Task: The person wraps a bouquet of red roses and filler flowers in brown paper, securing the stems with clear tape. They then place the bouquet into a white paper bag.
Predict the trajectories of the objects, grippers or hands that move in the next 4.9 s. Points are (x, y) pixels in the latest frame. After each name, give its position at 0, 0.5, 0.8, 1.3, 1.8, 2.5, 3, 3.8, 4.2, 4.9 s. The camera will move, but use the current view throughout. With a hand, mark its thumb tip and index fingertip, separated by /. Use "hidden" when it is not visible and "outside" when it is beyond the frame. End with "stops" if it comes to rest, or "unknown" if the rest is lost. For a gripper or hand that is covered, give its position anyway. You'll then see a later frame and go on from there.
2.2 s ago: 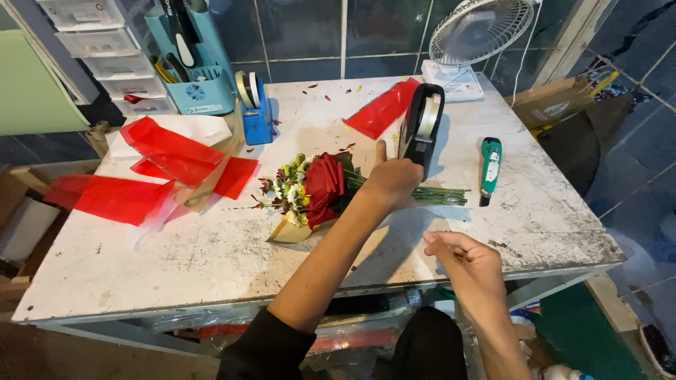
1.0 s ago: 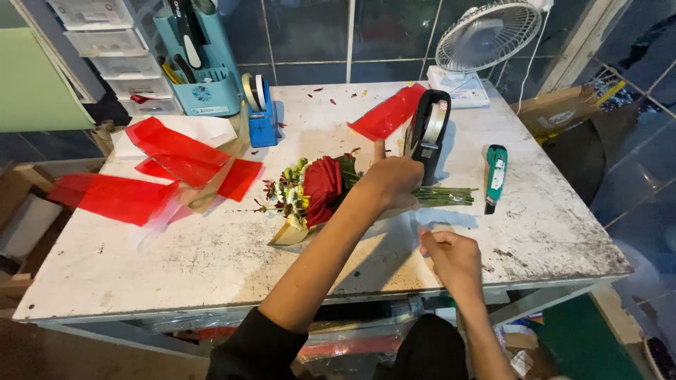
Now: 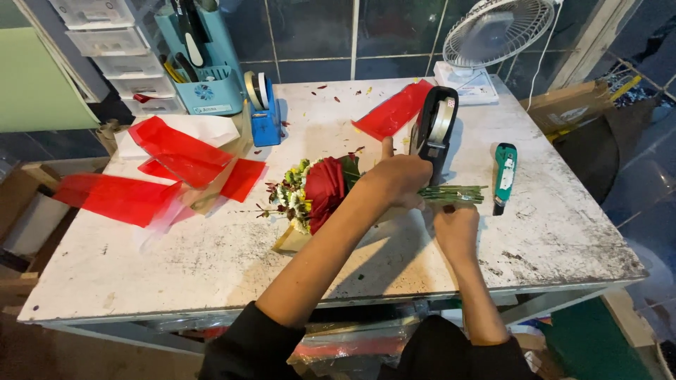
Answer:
strip of clear tape: (433, 201) (440, 197) (442, 200) (443, 196) (444, 195) (445, 199) (447, 203) (439, 187) stops
left hand: (416, 206)/(417, 189) (421, 205)/(423, 188) (425, 209)/(427, 191) (417, 204)/(425, 194) (418, 204)/(430, 195) (419, 205)/(423, 201) (419, 201)/(426, 201) (414, 194)/(429, 172) (417, 194)/(430, 172) (416, 199)/(427, 185)
right hand: (443, 205)/(435, 212) (441, 191)/(430, 185) (444, 188)/(433, 173) (445, 186)/(436, 171) (438, 183)/(435, 176) (445, 189)/(442, 188) (457, 201)/(444, 195) (436, 153)/(441, 144) (437, 143)/(435, 142) (431, 149)/(430, 148)

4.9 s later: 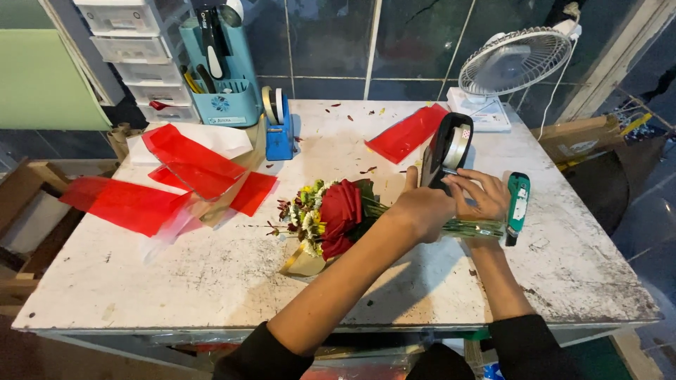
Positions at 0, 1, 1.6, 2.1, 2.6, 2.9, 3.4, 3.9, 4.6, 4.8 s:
bouquet of red roses in brown paper: (353, 217) (353, 218) (354, 217) (352, 219) (345, 223) (345, 225) (343, 237) (346, 238) (351, 241) (353, 242)
strip of clear tape: (456, 220) (459, 223) (460, 222) (459, 223) (449, 233) (442, 257) (442, 278) (449, 281) (459, 277) (462, 279)
left hand: (430, 227)/(441, 212) (429, 232)/(440, 216) (429, 226)/(443, 212) (423, 230)/(440, 216) (428, 244)/(439, 223) (424, 249)/(431, 233) (416, 251)/(427, 252) (413, 249)/(428, 257) (426, 262)/(442, 263) (426, 260)/(443, 261)
right hand: (446, 177)/(446, 176) (449, 180)/(446, 178) (453, 182)/(448, 182) (454, 182)/(454, 185) (443, 232)/(447, 231) (439, 284)/(440, 275) (446, 307)/(449, 285) (451, 305)/(456, 289) (457, 287)/(469, 281) (466, 293)/(464, 280)

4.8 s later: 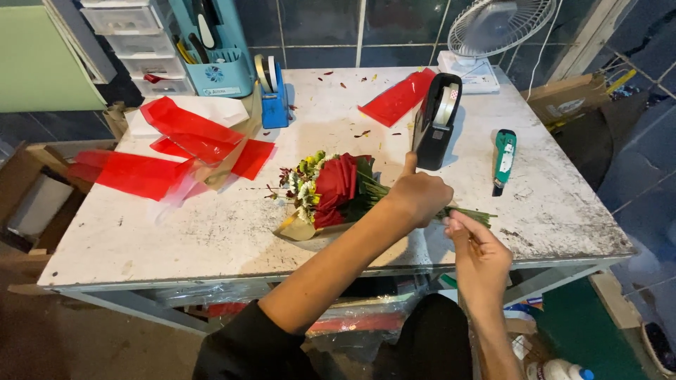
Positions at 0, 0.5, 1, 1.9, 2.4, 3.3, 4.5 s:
bouquet of red roses in brown paper: (351, 193) (351, 195) (352, 195) (352, 198) (357, 231) (346, 238) (348, 243)
strip of clear tape: (450, 213) (451, 224) (453, 223) (447, 238) hidden hidden hidden
left hand: (419, 205)/(434, 206) (421, 209)/(437, 207) (426, 213)/(435, 215) (436, 218)/(427, 230) (391, 359)/(420, 333) (397, 313)/(389, 320) (347, 303)/(379, 331)
right hand: (453, 225)/(451, 215) (450, 239)/(458, 218) (449, 225)/(450, 224) (452, 256)/(448, 233) (415, 353)/(410, 325) outside/(440, 375) (436, 363)/(421, 366)

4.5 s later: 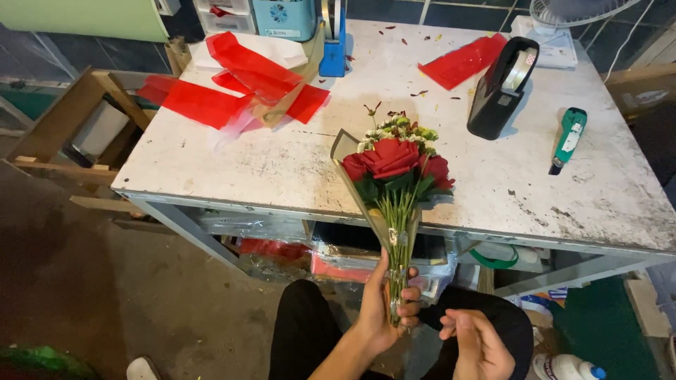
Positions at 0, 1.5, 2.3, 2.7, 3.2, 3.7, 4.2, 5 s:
bouquet of red roses in brown paper: (393, 192) (401, 201) (413, 191) (387, 174) (391, 160) (392, 153) (397, 145) (400, 136)
strip of clear tape: hidden hidden hidden hidden hidden hidden (518, 79) (519, 98)
left hand: (383, 247)/(411, 276) (408, 294)/(396, 285) (379, 261)/(385, 233) (416, 244)/(474, 213) (447, 207)/(457, 199) (457, 182)/(467, 173) (466, 158)/(474, 153) (478, 147)/(484, 137)
right hand: (463, 311)/(446, 314) (459, 315)/(447, 314) (409, 303)/(430, 271) (463, 271)/(462, 235) (488, 223)/(486, 201) (518, 183)/(516, 166) (529, 78)/(525, 89) (525, 94)/(521, 110)

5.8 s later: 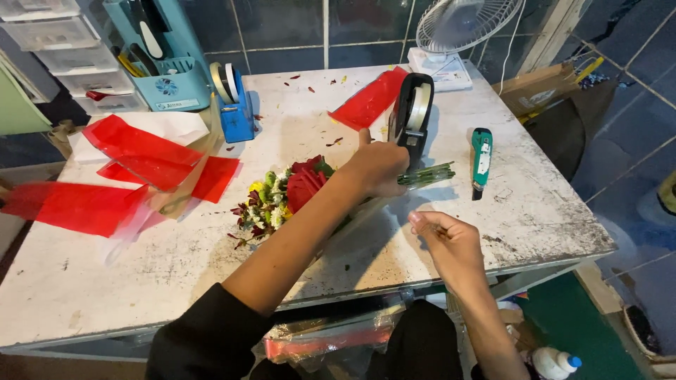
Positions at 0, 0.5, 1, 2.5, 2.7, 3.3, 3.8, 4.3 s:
strip of clear tape: (409, 211) (406, 213) (409, 212) (403, 189) (406, 186) (405, 187) (411, 184) (412, 184)
right hand: (411, 218)/(409, 219) (407, 219)/(403, 223) (412, 222)/(406, 224) (405, 196)/(400, 198) (410, 195)/(405, 200) (414, 194)/(403, 203) (408, 178)/(404, 163) (408, 180)/(408, 160)

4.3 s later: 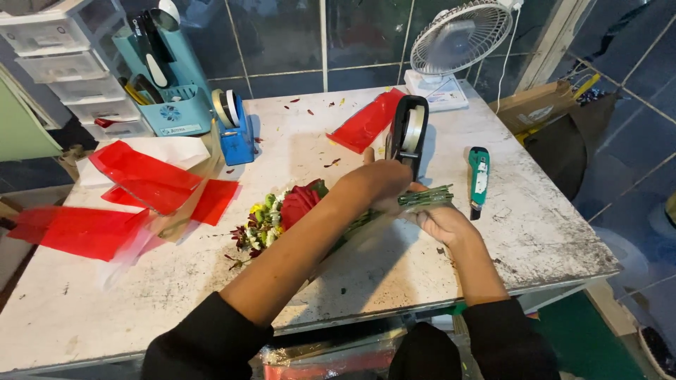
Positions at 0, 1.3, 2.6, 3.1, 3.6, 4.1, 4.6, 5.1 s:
strip of clear tape: (410, 205) (415, 202) (408, 187) (409, 191) stops
left hand: (393, 208)/(399, 194) (406, 199)/(411, 188) (400, 207)/(400, 193) (403, 210)/(404, 192) (400, 211)/(406, 177) (398, 213)/(406, 185) (398, 212)/(399, 196) (399, 211)/(401, 197)
right hand: (406, 201)/(406, 181) (414, 188)/(408, 182) (414, 158)/(409, 153) (413, 165)/(411, 157) (411, 160)/(408, 150) (410, 162)/(405, 153) (410, 158)/(407, 155) (407, 168)/(411, 154)

